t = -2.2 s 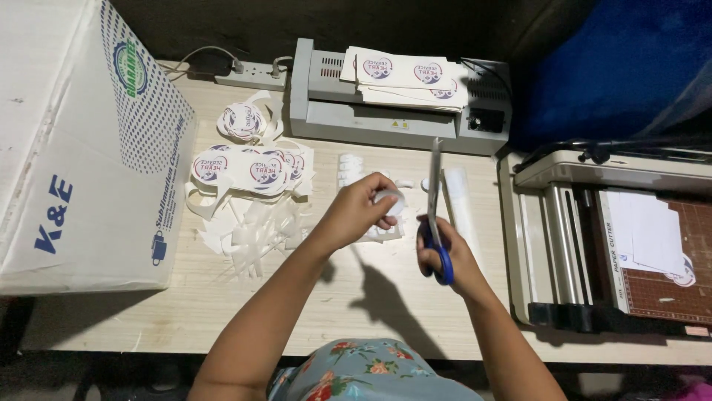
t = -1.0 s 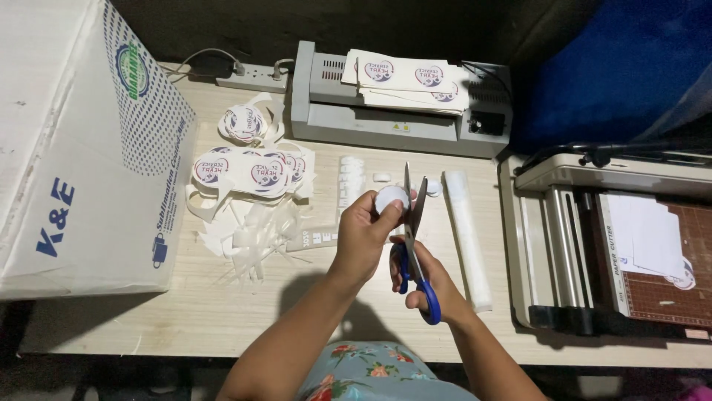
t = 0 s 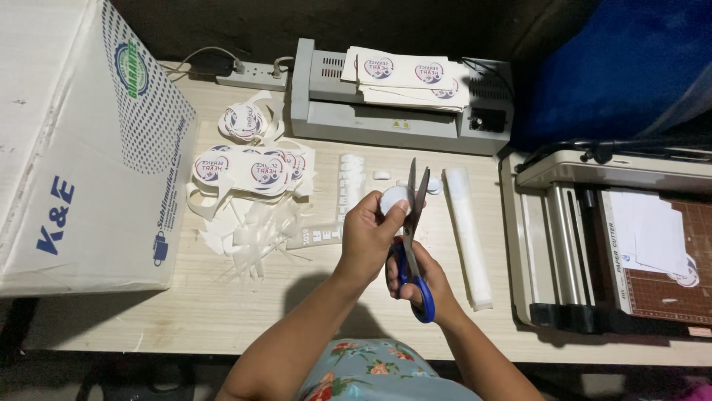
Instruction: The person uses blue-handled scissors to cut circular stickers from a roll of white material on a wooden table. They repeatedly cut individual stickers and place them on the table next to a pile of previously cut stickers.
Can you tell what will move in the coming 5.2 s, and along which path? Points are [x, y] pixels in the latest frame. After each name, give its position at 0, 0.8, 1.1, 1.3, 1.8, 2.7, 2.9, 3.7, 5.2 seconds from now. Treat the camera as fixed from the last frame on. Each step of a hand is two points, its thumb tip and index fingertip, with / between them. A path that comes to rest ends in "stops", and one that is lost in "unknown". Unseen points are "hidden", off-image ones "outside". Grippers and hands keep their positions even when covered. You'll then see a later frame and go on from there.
blue-handled scissors: [408, 236] [421, 235] [423, 235] [423, 235] [424, 236] [447, 188] [442, 185] [406, 235] [414, 245]
left hand: [404, 204]/[406, 209] [408, 207]/[409, 210] [413, 214]/[410, 219] [412, 212]/[412, 214] [411, 213]/[410, 215] [403, 222]/[398, 227] [402, 217]/[399, 220] [401, 210]/[404, 215] [397, 208]/[397, 215]
right hand: [409, 295]/[390, 238] [420, 295]/[403, 242] [434, 298]/[401, 239] [433, 300]/[401, 239] [430, 298]/[406, 244] [411, 222]/[422, 189] [407, 216]/[417, 188] [409, 300]/[386, 234] [420, 302]/[393, 245]

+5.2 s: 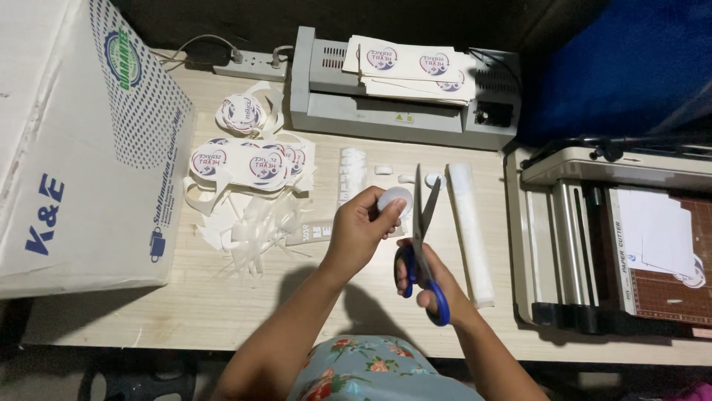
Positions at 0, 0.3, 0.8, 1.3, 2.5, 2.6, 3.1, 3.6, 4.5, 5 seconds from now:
blue-handled scissors: [418, 243] [409, 240] [408, 242] [408, 239] [428, 238] [428, 239] [429, 239] [427, 241] [407, 214] [405, 191]
round white sticker: [395, 202] [400, 204] [399, 205] [396, 201] [449, 173] [452, 171] [450, 167] [442, 172] [427, 182] [427, 182]
translucent strip with white lettering: [325, 232] [325, 232] [325, 232] [325, 232] [325, 232] [325, 232] [325, 232] [325, 232] [340, 236] [329, 230]
left hand: [402, 205]/[401, 211] [406, 208]/[407, 213] [406, 209]/[406, 219] [405, 208]/[404, 217] [429, 190]/[429, 187] [432, 190]/[432, 181] [432, 198]/[442, 182] [429, 206]/[446, 191] [383, 290]/[383, 265] [395, 231]/[382, 208]
right hand: [424, 301]/[397, 242] [412, 305]/[389, 236] [407, 307]/[389, 240] [398, 295]/[390, 239] [415, 250]/[441, 236] [416, 251]/[441, 236] [416, 250]/[442, 234] [417, 253]/[440, 236] [397, 231]/[408, 214] [399, 226]/[399, 191]

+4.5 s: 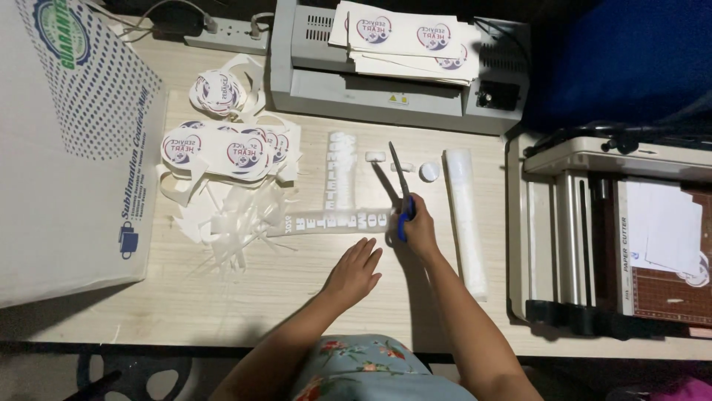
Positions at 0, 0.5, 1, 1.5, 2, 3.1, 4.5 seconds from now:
blue-handled scissors: [405, 195] [402, 181] [473, 153] [441, 160] [419, 171] [373, 238] [404, 197]
translucent strip with white lettering: [334, 222] [316, 231] [355, 190] [355, 213] [305, 211] [271, 208] [308, 212]
left hand: [378, 276]/[379, 251] [391, 227]/[377, 203] [284, 202]/[272, 188] [405, 231]/[382, 204] [375, 205]/[378, 209] [361, 190]/[365, 185] [368, 203]/[368, 201]
right hand: [395, 214]/[406, 196] [395, 219]/[396, 181] [439, 178]/[461, 150] [407, 189]/[427, 159] [392, 198]/[409, 167] [359, 282]/[362, 251] [379, 215]/[392, 200]

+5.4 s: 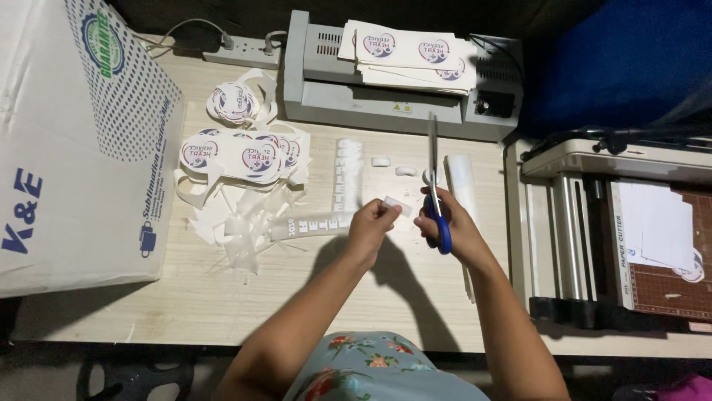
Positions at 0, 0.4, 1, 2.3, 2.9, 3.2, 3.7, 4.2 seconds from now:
blue-handled scissors: [433, 187] [400, 238] [399, 238] [445, 201] [409, 235] [401, 240] [406, 243] [445, 204]
small translucent text label: [397, 206] [385, 193] [383, 195] [408, 224] [389, 208] [387, 206] [387, 205] [409, 226]
left hand: [400, 209]/[398, 215] [386, 195]/[390, 194] [386, 196]/[391, 196] [402, 227]/[400, 224] [396, 205]/[398, 204] [393, 202]/[396, 205] [395, 204]/[393, 204] [411, 226]/[406, 224]
right hand: [413, 219]/[422, 192] [396, 292]/[387, 242] [395, 286]/[386, 243] [412, 230]/[425, 201] [402, 284]/[397, 232] [399, 294]/[386, 243] [383, 282]/[390, 251] [414, 233]/[424, 207]

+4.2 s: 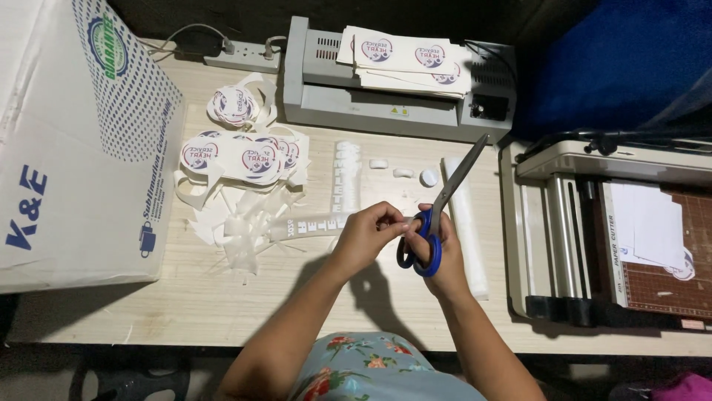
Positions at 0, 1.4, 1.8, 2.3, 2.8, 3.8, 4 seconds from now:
blue-handled scissors: [439, 204] [391, 249] [393, 248] [392, 247] [429, 229] [415, 228] [417, 226]
small translucent text label: [405, 225] [387, 196] [389, 199] [389, 200] [390, 214] [420, 160] [419, 165]
left hand: [406, 225]/[402, 224] [384, 196]/[385, 199] [386, 201]/[386, 204] [384, 205]/[383, 208] [386, 224]/[386, 224] [407, 176]/[408, 177] [402, 184]/[404, 182]
right hand: [409, 232]/[419, 207] [383, 294]/[376, 260] [386, 294]/[377, 259] [374, 283]/[380, 258] [415, 246]/[435, 230] [407, 243]/[427, 227] [409, 241]/[428, 225]

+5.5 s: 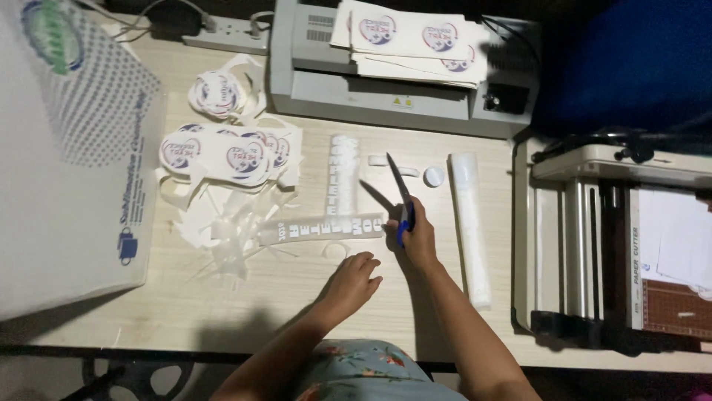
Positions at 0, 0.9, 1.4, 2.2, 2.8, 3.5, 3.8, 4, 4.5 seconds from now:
blue-handled scissors: [406, 198] [425, 227] [443, 180] [441, 183] [363, 252] [367, 247] [374, 244] [370, 242] [361, 246]
translucent strip with white lettering: [325, 228] [353, 205] [356, 251] [321, 179] [281, 199] [279, 203] [288, 202] [284, 198] [238, 200]
left hand: [379, 280]/[377, 263] [340, 193]/[352, 198] [361, 232]/[365, 236] [377, 197]/[378, 195] [348, 193]/[354, 186] [347, 194]/[353, 187] [357, 200]/[364, 194] [356, 199]/[361, 193] [298, 189]/[295, 183]
right hand: [397, 221]/[412, 197] [402, 253]/[417, 227] [410, 217]/[429, 183] [404, 212]/[425, 183] [366, 321]/[348, 254] [351, 293]/[356, 255] [360, 285]/[362, 250] [355, 284]/[361, 252] [355, 278]/[354, 261]

